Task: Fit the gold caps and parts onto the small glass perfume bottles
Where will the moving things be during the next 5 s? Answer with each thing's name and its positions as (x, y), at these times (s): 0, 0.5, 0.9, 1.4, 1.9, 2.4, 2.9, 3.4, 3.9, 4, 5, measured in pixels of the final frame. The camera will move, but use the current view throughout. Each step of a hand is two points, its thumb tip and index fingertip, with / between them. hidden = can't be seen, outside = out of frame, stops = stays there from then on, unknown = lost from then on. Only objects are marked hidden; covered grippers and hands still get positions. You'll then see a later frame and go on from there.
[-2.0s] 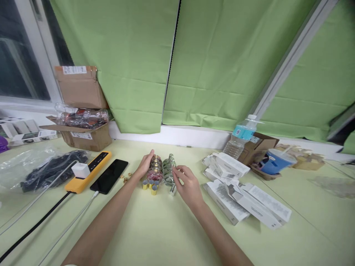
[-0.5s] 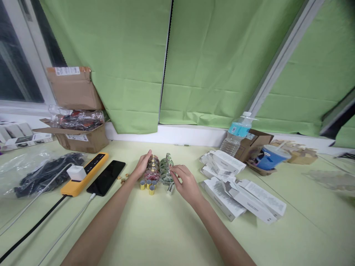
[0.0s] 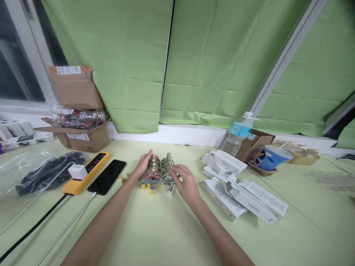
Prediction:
silver perfume cap: (171, 188) (171, 188) (171, 188) (171, 189) (168, 187) (175, 165) (172, 168) (171, 170) (171, 170) (171, 170) hidden
left hand: (153, 152)/(158, 158) (152, 152)/(158, 158) (153, 152)/(159, 157) (154, 152)/(159, 158) (153, 152)/(159, 157) (153, 152)/(158, 158) (153, 152)/(159, 157) (153, 153)/(159, 158) (153, 152)/(159, 158) (152, 151)/(157, 156) (131, 176)/(131, 175)
right hand: (173, 172)/(168, 169) (173, 172)/(169, 170) (174, 173)/(171, 166) (175, 187)/(171, 188) (176, 194)/(168, 197) (178, 171)/(175, 165) (174, 171)/(170, 166) (174, 174)/(170, 168) (174, 174)/(170, 167) (174, 175)/(170, 167) (158, 195)/(154, 191)

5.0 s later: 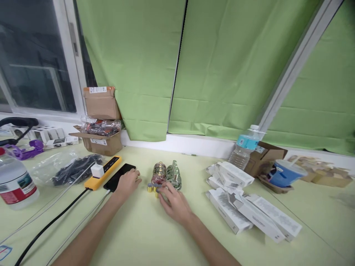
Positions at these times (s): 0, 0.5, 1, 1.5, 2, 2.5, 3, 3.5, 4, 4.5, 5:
small gold spray nozzle: hidden hidden hidden hidden (143, 179) (151, 166) (161, 161) stops
left hand: (139, 179)/(139, 178) (138, 178)/(138, 181) (142, 181)/(144, 183) (142, 179)/(142, 183) (143, 179)/(145, 180) (151, 165)/(151, 165) (162, 161)/(162, 160) (163, 161)/(164, 161) (162, 161)/(164, 162) (162, 162)/(164, 163) (153, 144)/(153, 144)
right hand: (162, 196)/(158, 193) (161, 197)/(156, 195) (161, 196)/(157, 194) (161, 196)/(157, 194) (161, 196)/(157, 194) (162, 193)/(158, 188) (163, 193)/(158, 184) (162, 193)/(158, 187) (162, 193)/(158, 187) (162, 194)/(158, 188) (157, 197)/(155, 200)

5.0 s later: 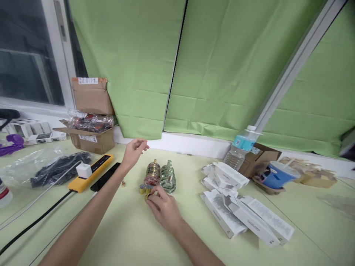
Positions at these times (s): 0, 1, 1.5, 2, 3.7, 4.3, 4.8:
gold perfume cap: (145, 145) (148, 152) (153, 155) (156, 161) stops
small gold bottle fitting: hidden hidden hidden hidden (126, 180) (148, 163) (153, 161)
left hand: (147, 143)/(147, 143) (149, 151)/(150, 151) (156, 157)/(156, 156) (157, 161)/(158, 162) (129, 181)/(131, 177) (150, 162)/(146, 165) (156, 161)/(153, 160)
right hand: (150, 201)/(148, 204) (154, 193)/(150, 189) (152, 199)/(146, 192) (152, 199)/(146, 193) (151, 200)/(145, 197) stops

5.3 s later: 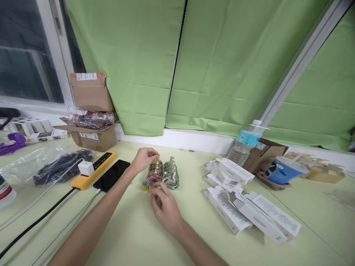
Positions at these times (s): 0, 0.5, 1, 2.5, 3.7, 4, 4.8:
left hand: (160, 157)/(160, 157) (162, 158)/(159, 157) (161, 157)/(159, 158) (160, 164)/(159, 165) (158, 161)/(159, 162) stops

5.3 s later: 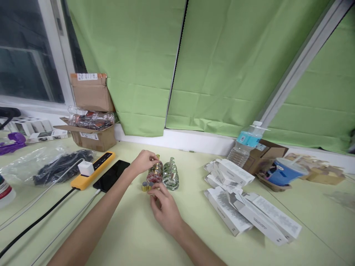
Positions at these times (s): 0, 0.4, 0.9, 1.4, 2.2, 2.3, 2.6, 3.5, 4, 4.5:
gold perfume cap: hidden hidden hidden (148, 177) (152, 150) (154, 154) (157, 158) (157, 162) (153, 162) (153, 162)
left hand: (159, 162)/(160, 163) (158, 163)/(158, 165) (156, 157)/(156, 156) (152, 173)/(150, 166) (157, 151)/(155, 153) (158, 154)/(157, 155) (160, 158)/(160, 158) (160, 162)/(158, 166) (160, 143)/(159, 146) (141, 125)/(141, 133)
right hand: (154, 200)/(148, 196) (154, 199)/(148, 197) (159, 195)/(153, 190) (156, 192)/(154, 193) (154, 201)/(146, 188) (151, 204)/(142, 192) (152, 205)/(142, 196) (152, 204)/(142, 198) (150, 206)/(141, 200) (133, 190)/(127, 185)

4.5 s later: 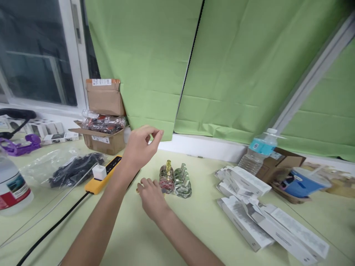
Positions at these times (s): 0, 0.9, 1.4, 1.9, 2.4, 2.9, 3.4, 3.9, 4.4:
small gold spray nozzle: hidden (136, 193) (157, 172) (169, 166) (169, 168) (169, 170) stops
left hand: (163, 132)/(161, 140) (161, 135)/(159, 142) (161, 135)/(159, 142) (166, 138)/(166, 144) (167, 138)/(166, 144) (169, 140)/(168, 146) (170, 140)/(168, 147) stops
right hand: (147, 196)/(140, 191) (146, 204)/(141, 200) (162, 174)/(157, 177) (170, 168)/(169, 170) (171, 169)/(170, 176) (172, 173)/(174, 179) (174, 174)/(173, 177) (179, 176)/(175, 180) (177, 176)/(170, 179)

